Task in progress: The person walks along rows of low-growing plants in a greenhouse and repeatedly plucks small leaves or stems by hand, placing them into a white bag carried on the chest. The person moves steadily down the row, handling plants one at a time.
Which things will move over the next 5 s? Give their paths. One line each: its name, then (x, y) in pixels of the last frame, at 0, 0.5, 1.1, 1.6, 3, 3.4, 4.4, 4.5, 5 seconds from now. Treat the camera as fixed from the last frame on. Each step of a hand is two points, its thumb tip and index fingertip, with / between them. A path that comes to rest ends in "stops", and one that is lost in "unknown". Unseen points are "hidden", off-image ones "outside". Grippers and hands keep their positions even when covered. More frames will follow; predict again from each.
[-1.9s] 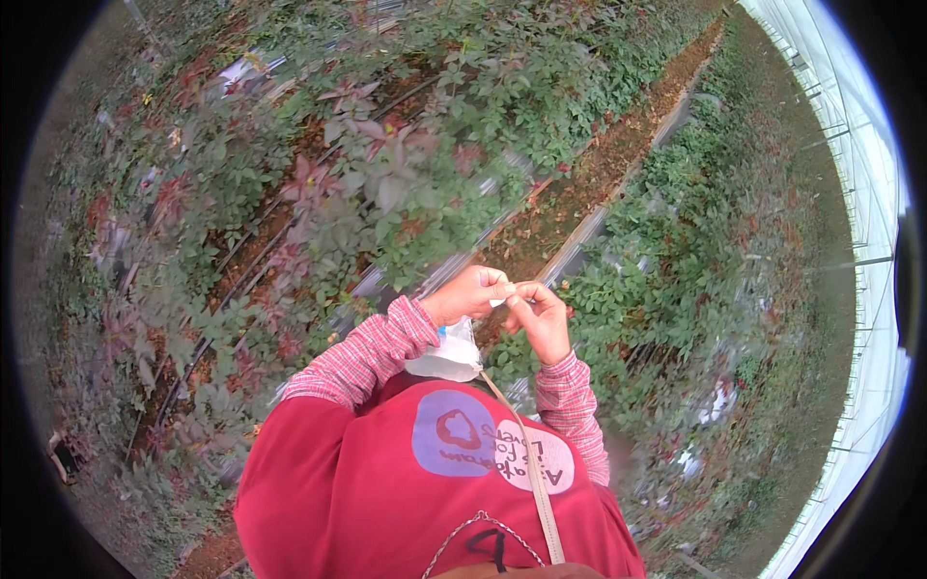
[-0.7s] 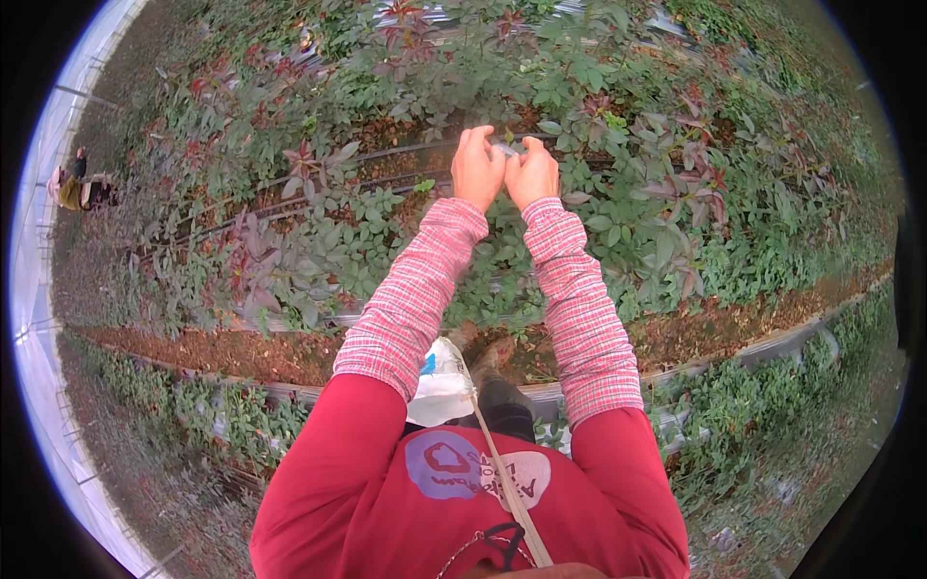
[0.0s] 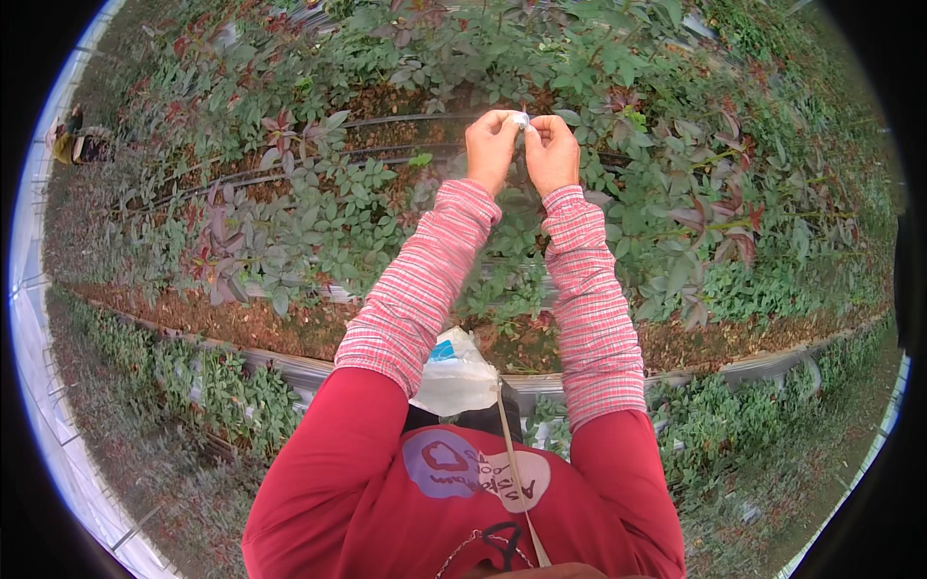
bunch of white mesh sleeves: hidden hidden hidden hidden hidden (498, 316) (636, 395) (656, 401) (725, 388)
left hand: (517, 116)/(521, 114) (519, 147)/(522, 140) (522, 150)/(520, 148) (523, 148)/(522, 148) (474, 196)/(494, 195) (542, 238)/(561, 257) (693, 350)/(684, 377) (709, 355)/(702, 380) (761, 411)/(765, 406)
right hand: (529, 128)/(532, 124) (545, 132)/(539, 128) (532, 147)/(535, 145) (534, 137)/(531, 135) (472, 232)/(470, 226) (528, 285)/(525, 278) (678, 380)/(678, 379) (698, 386)/(697, 385) (769, 408)/(767, 411)

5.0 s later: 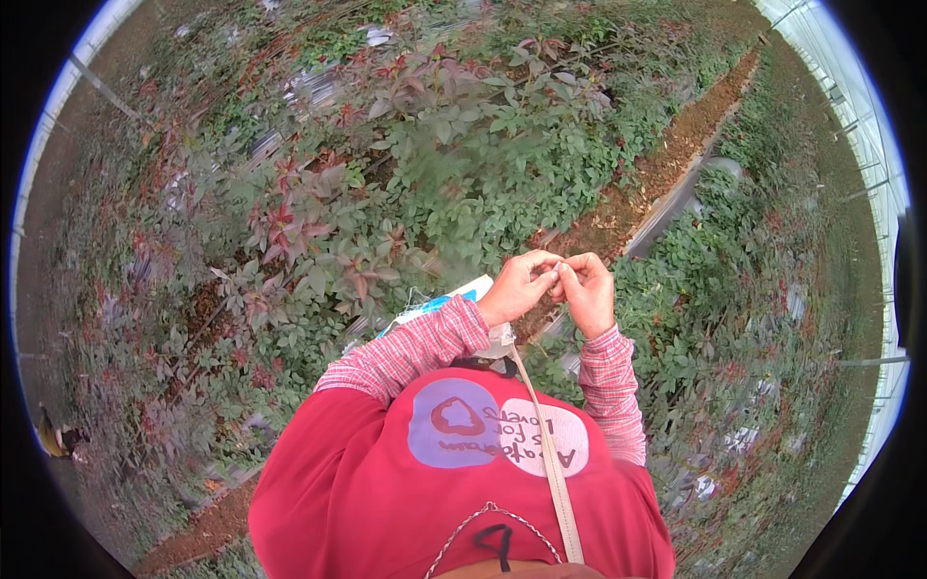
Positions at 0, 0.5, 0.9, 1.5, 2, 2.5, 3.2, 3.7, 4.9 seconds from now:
white mesh bud sleeve: (558, 268) (551, 174) (593, 161) (611, 102) (586, 88) (588, 87) (587, 95) (588, 98) (585, 82)
bunch of white mesh sleeves: (471, 298) (529, 233) (571, 186) (583, 134) (577, 131) (572, 127) hidden hidden hidden
left hand: (555, 273)/(561, 265) (551, 173)/(549, 180) (596, 150)/(590, 163) (604, 105)/(596, 109) (580, 88)/(573, 83) (579, 90)/(582, 94) (577, 109)/(575, 108) (578, 107)/(576, 107) (576, 100)/(573, 101)
right hand: (561, 263)/(564, 266) (555, 185)/(552, 183) (596, 162)/(595, 163) (603, 102)/(606, 106) (589, 95)/(587, 87) (589, 88)/(587, 91) (588, 103)/(587, 101) (590, 107)/(591, 107) (584, 84)/(578, 87)

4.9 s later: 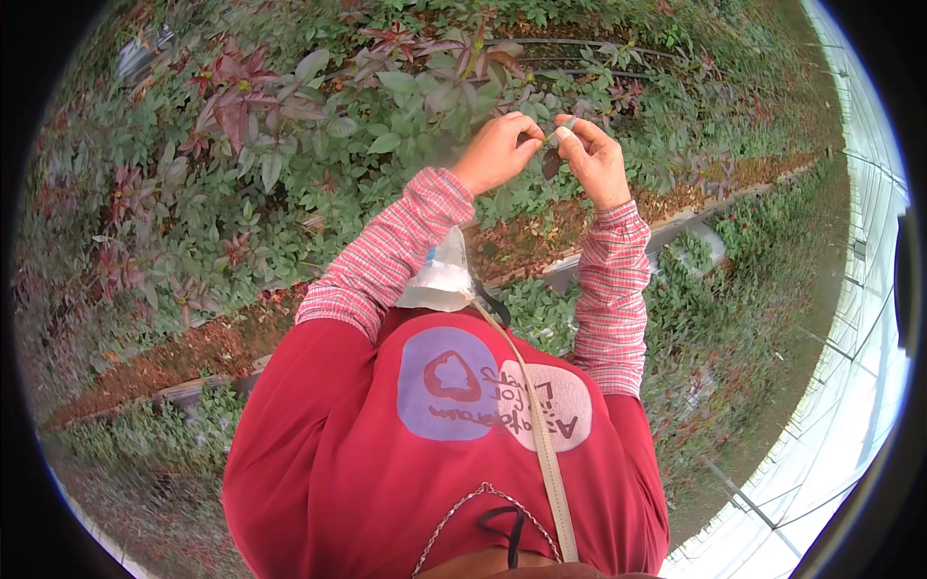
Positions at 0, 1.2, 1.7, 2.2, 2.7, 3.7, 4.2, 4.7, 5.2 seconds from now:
white mesh bud sleeve: (562, 132) (552, 118) (548, 156) stops
white mesh bud sleeve: hidden hidden hidden hidden (628, 125) (645, 100) (641, 68) (595, 39) (614, 49)
bunch of white mesh sleeves: hidden hidden hidden (600, 206) (617, 176) (643, 124) (632, 97) hidden hidden
left hand: (537, 144)/(535, 140) (525, 140)/(520, 133) (591, 199)/(576, 167) (613, 140)/(615, 148) (632, 121)/(632, 113) (648, 79)/(646, 93) (644, 66)/(637, 68) (598, 38)/(588, 31) (617, 50)/(612, 41)
right hand: (563, 129)/(556, 124) (533, 125)/(534, 122) (577, 223)/(571, 211) (621, 175)/(619, 177) (635, 119)/(638, 123) (650, 90)/(645, 89) (639, 66)/(642, 66) (602, 38)/(596, 33) (606, 32)/(615, 42)

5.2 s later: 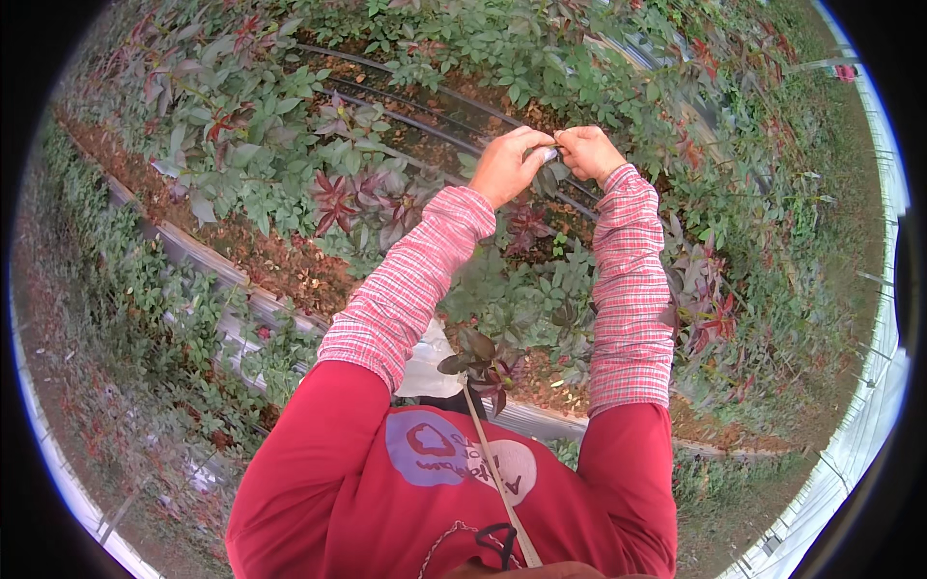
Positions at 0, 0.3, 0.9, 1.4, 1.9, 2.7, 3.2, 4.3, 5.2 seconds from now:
white mesh bud sleeve: (549, 153) (539, 149) (545, 141) (542, 150) (547, 145) (558, 150) (557, 148) (539, 136) (539, 136)
left hand: (546, 153)/(549, 140) (537, 148)/(538, 136) (540, 142)/(541, 135) (532, 146)/(537, 151) (536, 156)/(538, 150) (544, 166)/(541, 161) (545, 165)/(544, 155) (508, 139)/(499, 118) (547, 463)/(570, 452)
right hand: (556, 128)/(563, 149) (566, 120)/(567, 136) (544, 147)/(550, 153) (553, 150)/(551, 156) (551, 150)/(550, 138) (557, 161)/(558, 156) (561, 155)/(561, 154) (544, 152)/(560, 141) (567, 463)/(566, 461)

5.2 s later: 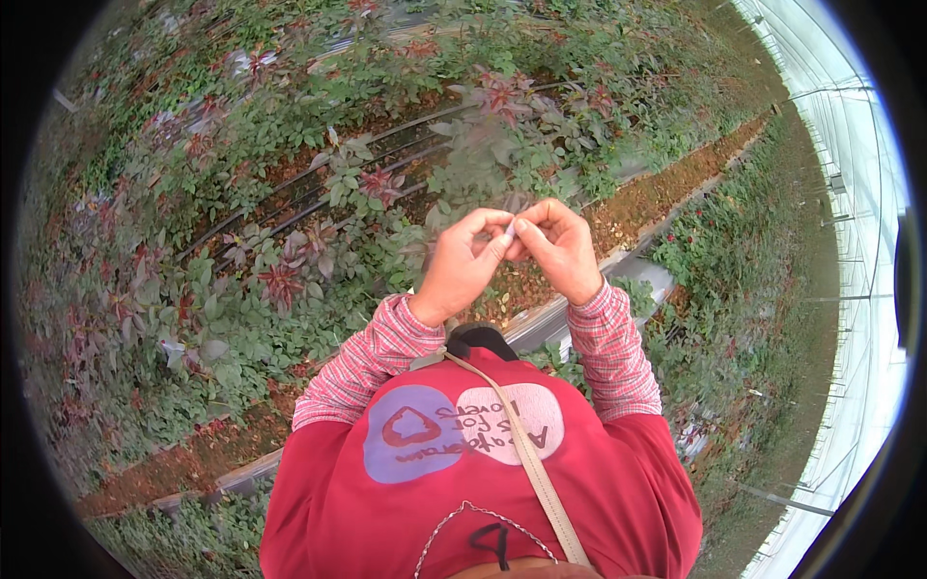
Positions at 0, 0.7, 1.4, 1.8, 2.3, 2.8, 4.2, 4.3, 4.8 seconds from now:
white mesh bud sleeve: (511, 229) (626, 245) (658, 224) (684, 188) (705, 192) (732, 179) (756, 126) stops
bunch of white mesh sleeves: hidden hidden (644, 240) (663, 197) (692, 189) hidden hidden hidden hidden
left hand: (507, 235)/(513, 219) (626, 240)/(619, 243) (666, 211)/(658, 222) (685, 184)/(681, 188) (708, 184)/(704, 187) (733, 176)/(730, 178) (747, 129)/(749, 132) stops
right hand: (517, 223)/(518, 224) (626, 244)/(623, 238) (663, 222)/(662, 222) (683, 187)/(681, 191) (705, 190)/(705, 192) (731, 179)/(731, 181) (754, 131)/(755, 126) stops

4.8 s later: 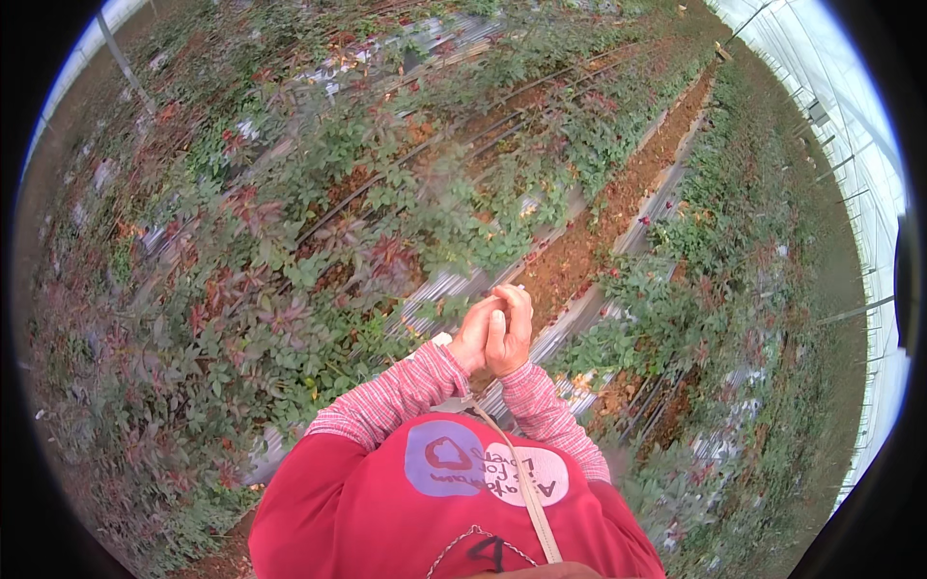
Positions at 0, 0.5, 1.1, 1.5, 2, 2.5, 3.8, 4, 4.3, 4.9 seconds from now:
white mesh bud sleeve: (522, 307) (592, 242) (672, 201) (687, 185) (697, 140) (696, 130) (713, 104) (711, 92) (707, 86) (674, 65)
left hand: (500, 298)/(512, 297) (592, 226)/(588, 233) (674, 194)/(669, 195) (686, 179)/(683, 181) (699, 132)/(696, 134) (697, 125)/(695, 126) (714, 99)/(711, 100) (712, 89)/(710, 89) (707, 83)/(705, 84) (673, 65)/(673, 65)
right hand: (490, 311)/(499, 289) (594, 239)/(586, 234) (669, 200)/(663, 197) (686, 184)/(684, 184) (696, 142)/(694, 142) (696, 129)/(695, 130) (711, 104)/(710, 106) (712, 95)/(712, 97) (706, 87)/(705, 88) (675, 65)/(674, 65)

